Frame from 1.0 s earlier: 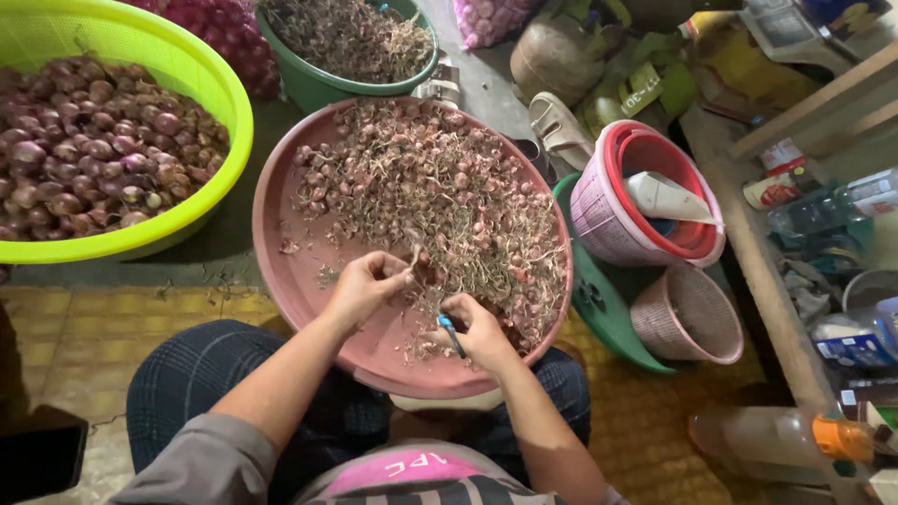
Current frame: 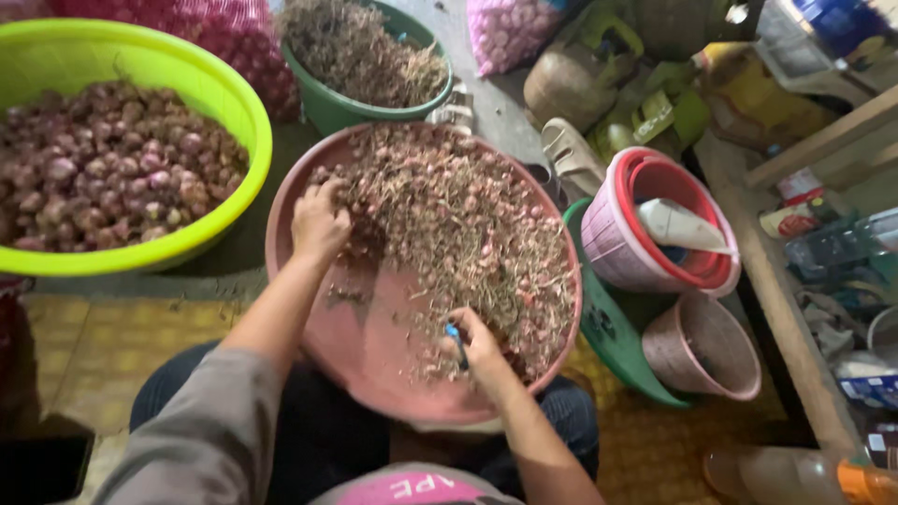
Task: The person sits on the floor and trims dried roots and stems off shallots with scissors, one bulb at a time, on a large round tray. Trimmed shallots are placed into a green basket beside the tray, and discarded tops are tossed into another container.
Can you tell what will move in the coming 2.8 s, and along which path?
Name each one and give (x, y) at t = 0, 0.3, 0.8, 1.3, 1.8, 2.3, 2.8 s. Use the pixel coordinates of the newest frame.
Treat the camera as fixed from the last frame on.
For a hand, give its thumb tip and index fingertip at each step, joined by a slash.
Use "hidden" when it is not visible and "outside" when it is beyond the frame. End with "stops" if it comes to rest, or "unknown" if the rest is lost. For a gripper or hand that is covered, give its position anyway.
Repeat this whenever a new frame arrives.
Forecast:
blue and black scissors: (456, 338) (454, 328) (464, 325) (462, 332) (457, 326) (435, 358) (438, 355)
left hand: (349, 201)/(352, 182) (394, 224)/(399, 193) (346, 263)/(355, 253) (424, 312)/(416, 301) (416, 311)/(415, 303) (408, 311)/(408, 310) (410, 318)/(410, 312)
right hand: (437, 341)/(442, 321) (436, 330)/(442, 313) (448, 327)/(449, 308) (441, 336)/(459, 305) (438, 331)/(460, 303) (415, 367)/(439, 338) (422, 360)/(444, 341)

